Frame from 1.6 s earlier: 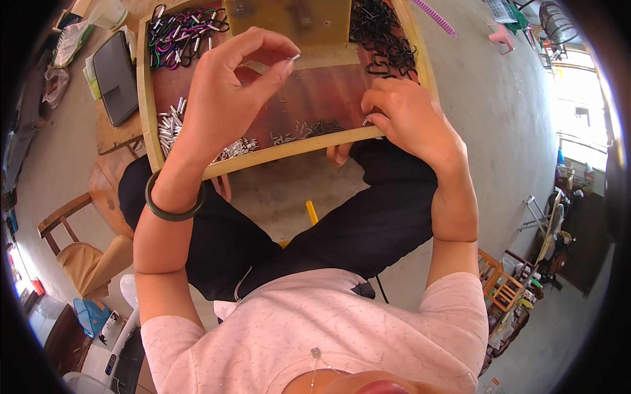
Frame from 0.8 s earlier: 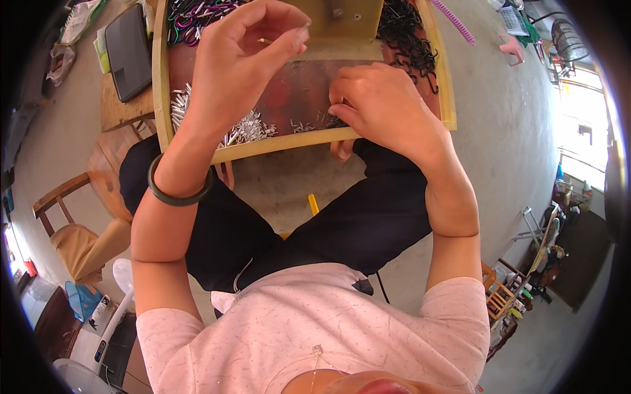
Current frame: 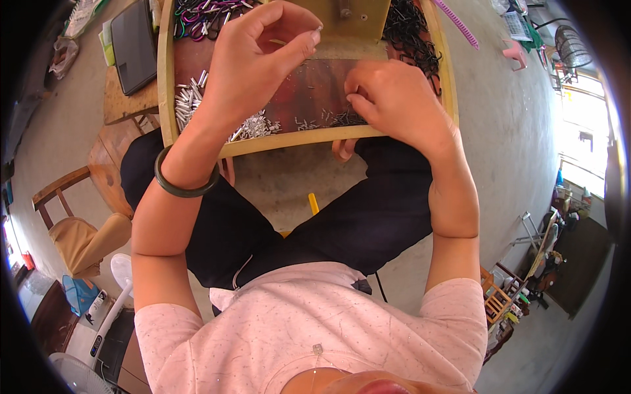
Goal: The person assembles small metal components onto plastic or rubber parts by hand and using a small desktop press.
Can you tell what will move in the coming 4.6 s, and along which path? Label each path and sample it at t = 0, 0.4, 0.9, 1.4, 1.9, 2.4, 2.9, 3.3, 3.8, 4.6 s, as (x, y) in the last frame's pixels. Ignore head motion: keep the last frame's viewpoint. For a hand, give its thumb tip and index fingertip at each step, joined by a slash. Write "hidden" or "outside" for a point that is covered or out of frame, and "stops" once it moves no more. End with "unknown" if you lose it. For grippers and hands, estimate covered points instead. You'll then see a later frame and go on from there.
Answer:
small silver metal tube (carabiner gate): (318, 27) (320, 29) (338, 46) (320, 35) (293, 18) (305, 25) (310, 19) (305, 20) (302, 22) (289, 32)
tiny dark spring: hidden hidden (342, 44) (322, 36) hidden hidden hidden hidden (305, 20) (304, 28)
right hand: (357, 95)/(359, 90) (356, 102)/(357, 100) (351, 36)/(339, 34) (331, 45)/(327, 40) (313, 93)/(315, 92) (339, 12)/(328, 11) (322, 14)/(309, 14) (316, 20)/(309, 15) (316, 24)/(313, 15) (318, 23)/(315, 26)

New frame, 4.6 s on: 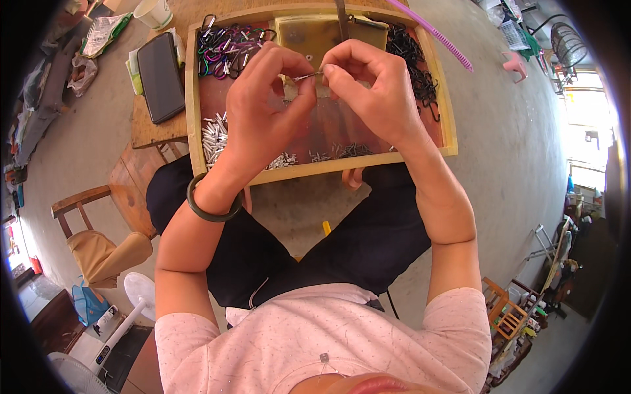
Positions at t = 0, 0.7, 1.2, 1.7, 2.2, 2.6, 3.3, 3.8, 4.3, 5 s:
small silver metal tube (carabiner gate): (302, 78) (321, 80) (315, 77) (304, 68) (302, 65) hidden hidden hidden hidden (295, 23)
black carabiner hook body: hidden hidden hidden hidden hidden (402, 99) (402, 99) (402, 97) (311, 50) (305, 28)
left hand: (307, 81)/(303, 68) (316, 88)/(312, 77) (299, 79)/(303, 74) (301, 77)/(296, 73) (302, 75)/(298, 64) (240, 27)/(239, 22) (243, 21)/(247, 17) (254, 26)/(261, 24) (296, 43)/(308, 67) (297, 37)/(294, 44)
right hand: (325, 70)/(323, 72) (330, 79)/(322, 83) (322, 78)/(318, 80) (329, 67)/(322, 57) (315, 60)/(309, 53) (300, 8)/(300, 10) (396, 73)/(395, 69) (414, 112)/(413, 109) (322, 49)/(324, 42) (310, 39)/(306, 5)

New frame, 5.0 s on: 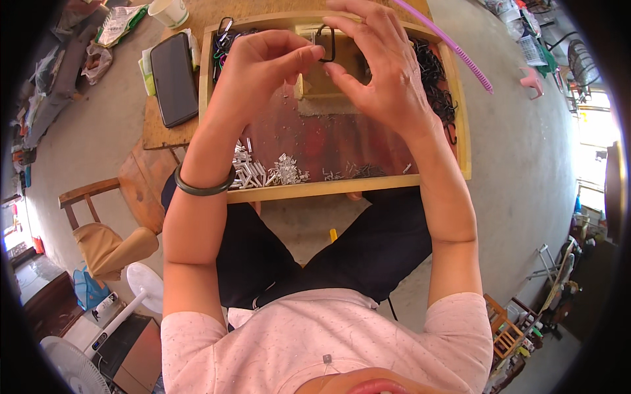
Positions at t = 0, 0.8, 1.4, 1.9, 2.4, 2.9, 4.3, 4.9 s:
left hand: (319, 53)/(315, 59) (320, 43)/(296, 53) (319, 47)/(296, 61) (320, 52)/(286, 76) (306, 49)/(288, 13) (301, 54)/(276, 22) (302, 55)/(271, 24) (305, 50)/(271, 24)
right hand: (332, 56)/(331, 19) (328, 54)/(328, 13) (328, 54)/(327, 15) (336, 21)/outside (328, 33)/(301, 8) (328, 34)/(297, 7) (325, 27)/(320, 18) (330, 33)/(318, 16)

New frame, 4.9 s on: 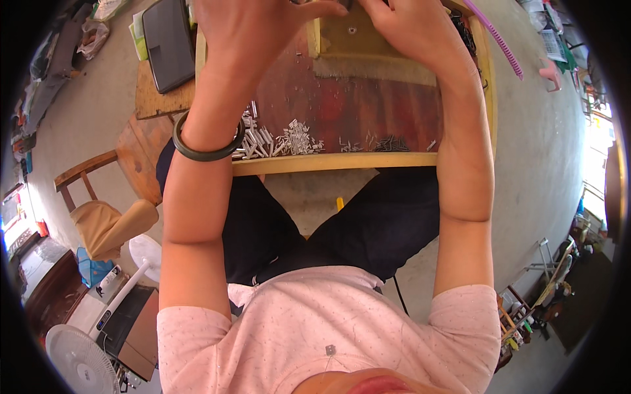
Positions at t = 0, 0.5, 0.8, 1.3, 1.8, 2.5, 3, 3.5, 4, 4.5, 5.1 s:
right hand: outside outside (336, 126)/(337, 119) (321, 138)/(325, 132) (329, 125)/(329, 120) outside outside outside outside outside outside

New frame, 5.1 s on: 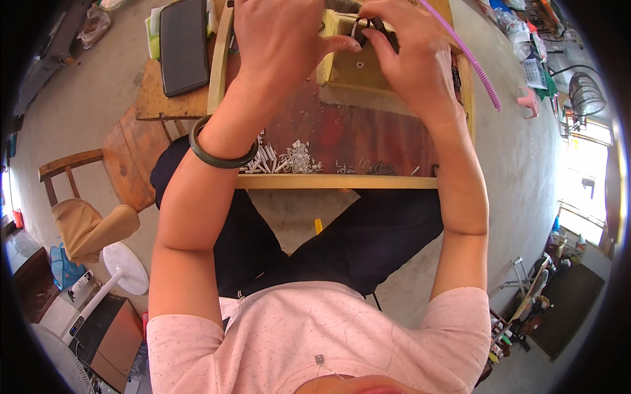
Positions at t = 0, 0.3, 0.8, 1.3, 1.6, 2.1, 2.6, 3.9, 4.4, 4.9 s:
dark metal press lever: (340, 4) (345, 7) (349, 6) (407, 40) stops
small silver metal tube: (415, 170) (415, 170) (415, 170) (415, 170) (415, 170) (415, 170) (415, 170) (415, 170) (415, 170) (405, 160)
left hand: (347, 40)/(317, 3) (345, 38)/(317, 0) (349, 45)/outside (362, 34)/(349, 13) (308, 26)/(305, 17) outside outside (356, 91)/(368, 80) (375, 94)/(380, 77) (376, 94)/(377, 80)
right hand: (368, 24)/(368, 15) (359, 17)/(363, 7) (365, 13)/outside (383, 37)/(383, 32) (389, 40)/(376, 35) (276, 123)/(266, 121) (269, 124)/(259, 123) (394, 96)/(388, 84) (425, 144)/(423, 133) (412, 158)/(413, 152)

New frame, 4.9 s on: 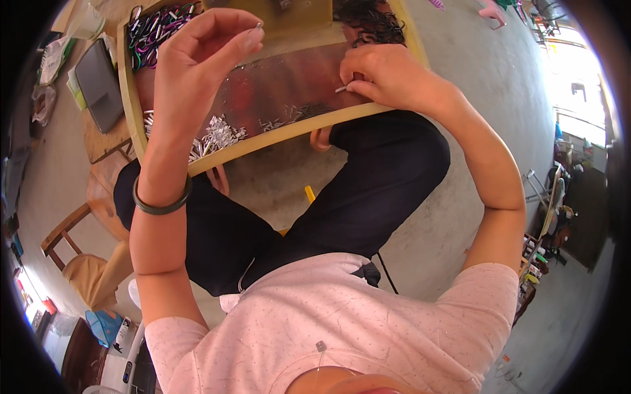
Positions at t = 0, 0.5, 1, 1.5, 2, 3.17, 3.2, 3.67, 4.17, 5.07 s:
small silver metal tube (carabiner gate): (259, 27) (256, 24) (256, 22) (270, 34) (258, 28) (237, 23) (237, 23) (232, 20) (229, 19) (227, 20)
small silver metal tube: (341, 90) (338, 87) (335, 84) (330, 81) (330, 81) hidden hidden hidden hidden hidden
tiny dark spring: hidden hidden hidden (298, 45) (260, 25) hidden hidden hidden hidden hidden
left hand: (252, 35)/(252, 22) (244, 36)/(244, 22) (244, 34)/(246, 19) (261, 41)/(262, 30) (251, 35)/(256, 29) (222, 29)/(231, 32) (222, 29)/(231, 32) (216, 27)/(225, 27) (214, 27)/(223, 28) (213, 31)/(218, 30)
right hand: (353, 86)/(351, 79) (326, 87)/(322, 77) (328, 80)/(321, 75) (312, 50)/(303, 44) (274, 21)/(263, 14) (277, 112)/(280, 89) (276, 109)/(280, 87) (290, 74)/(289, 69) (286, 88)/(279, 84) (289, 94)/(289, 88)

